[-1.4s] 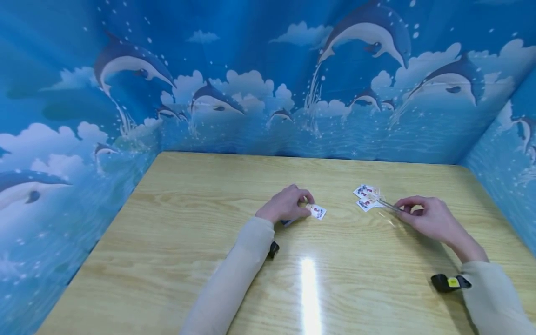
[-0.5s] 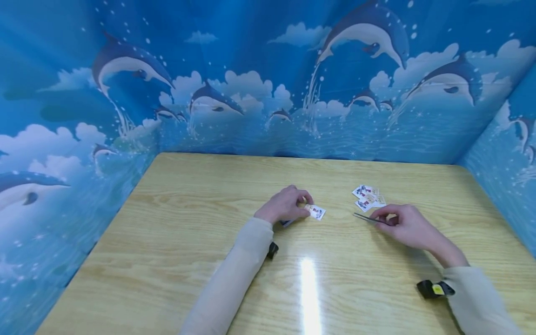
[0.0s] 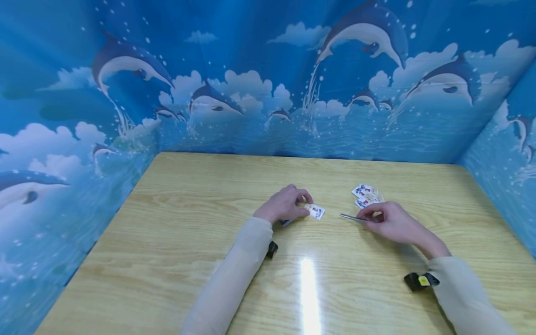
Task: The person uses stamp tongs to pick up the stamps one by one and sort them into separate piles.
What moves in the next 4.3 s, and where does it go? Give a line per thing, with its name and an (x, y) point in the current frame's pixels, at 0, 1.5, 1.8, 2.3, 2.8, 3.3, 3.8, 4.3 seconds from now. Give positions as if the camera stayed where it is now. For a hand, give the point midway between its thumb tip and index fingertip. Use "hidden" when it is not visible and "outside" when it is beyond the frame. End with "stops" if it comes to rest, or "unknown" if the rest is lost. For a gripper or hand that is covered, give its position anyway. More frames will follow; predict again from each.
metal stamp tongs: (359, 220) (341, 215) (344, 215) (351, 215) (366, 218) (380, 212) (382, 210) (386, 216)
white stamp with colorful figures: (316, 211) (315, 212) (317, 211) (325, 208) (338, 207) (353, 199) (360, 199) (360, 201)
left hand: (310, 208) (310, 208) (307, 207) (290, 214) stops
right hand: (360, 222) (342, 216) (345, 217) (354, 218) (366, 218) (377, 213) (383, 212) (385, 216)

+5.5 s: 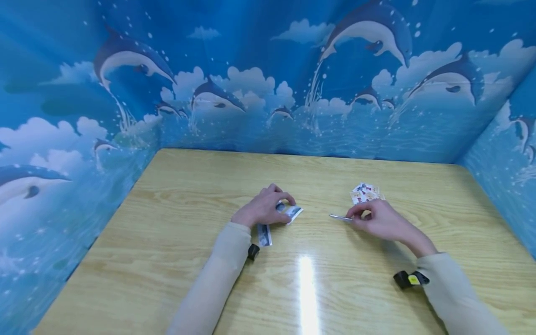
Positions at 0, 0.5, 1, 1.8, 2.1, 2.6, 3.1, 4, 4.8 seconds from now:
metal stamp tongs: (348, 220) (336, 218) (327, 216) (317, 215) (316, 216) (321, 215) (324, 200) (306, 182) (304, 180)
blue-gray landscape stamp: (292, 213) (292, 214) (292, 213) (291, 213) (291, 214) (295, 214) (298, 197) (284, 175) (280, 176)
left hand: (293, 212) (293, 212) (293, 213) (293, 213) (293, 213) (284, 208) (275, 211) stops
right hand: (350, 221) (335, 219) (325, 217) (318, 217) (316, 217) (321, 216) (323, 201) (305, 182) (303, 181)

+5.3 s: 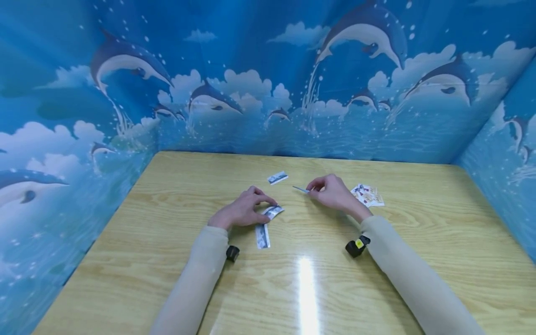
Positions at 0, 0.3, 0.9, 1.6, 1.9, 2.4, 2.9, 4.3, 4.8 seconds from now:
metal stamp tongs: (308, 193) (308, 203) (306, 213) (298, 215) (294, 216) (292, 217) (293, 215) (290, 190) (288, 190)
blue-gray landscape stamp: (272, 213) (272, 213) (272, 213) (273, 212) (273, 213) (273, 213) (274, 213) (273, 184) (271, 185)
left hand: (273, 213) (273, 213) (273, 213) (273, 213) (273, 213) (273, 212) (272, 212) (263, 234) (262, 234)
right hand: (308, 192) (308, 204) (306, 214) (297, 217) (293, 218) (291, 219) (293, 217) (290, 191) (286, 190)

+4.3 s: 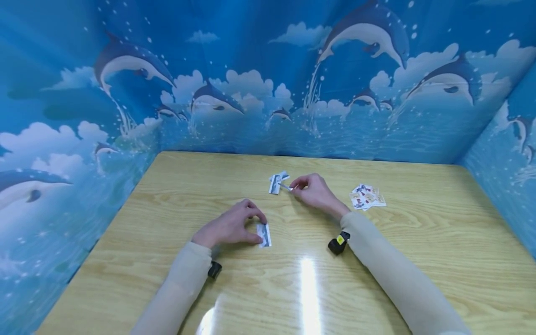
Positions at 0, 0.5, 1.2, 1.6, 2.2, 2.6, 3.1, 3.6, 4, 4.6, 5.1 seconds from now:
metal stamp tongs: (291, 190) (289, 190) (293, 197) (296, 207) (297, 220) (293, 229) (289, 232) (286, 232) (286, 233) (288, 230) (290, 210)
blue-gray landscape stamp: (264, 235) (263, 234) (264, 235) (264, 235) (263, 234) (263, 234) (263, 234) (263, 234) (263, 235) (265, 229) (269, 208)
left hand: (264, 234) (264, 233) (264, 233) (264, 232) (264, 233) (264, 232) (263, 233) (263, 232) (263, 232) (262, 223) (254, 205)
right hand: (291, 191) (287, 190) (292, 197) (295, 209) (295, 222) (292, 232) (288, 236) (286, 237) (285, 237) (286, 232) (291, 212)

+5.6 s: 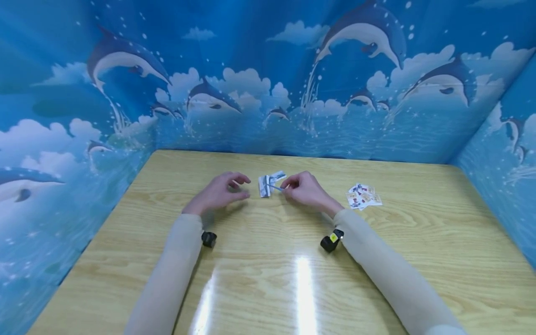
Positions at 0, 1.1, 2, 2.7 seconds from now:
metal stamp tongs: (283, 190) (302, 198) (329, 231) (330, 238)
left hand: (248, 189) (248, 198) (257, 221) (258, 224)
right hand: (282, 191) (301, 200) (324, 224) (324, 227)

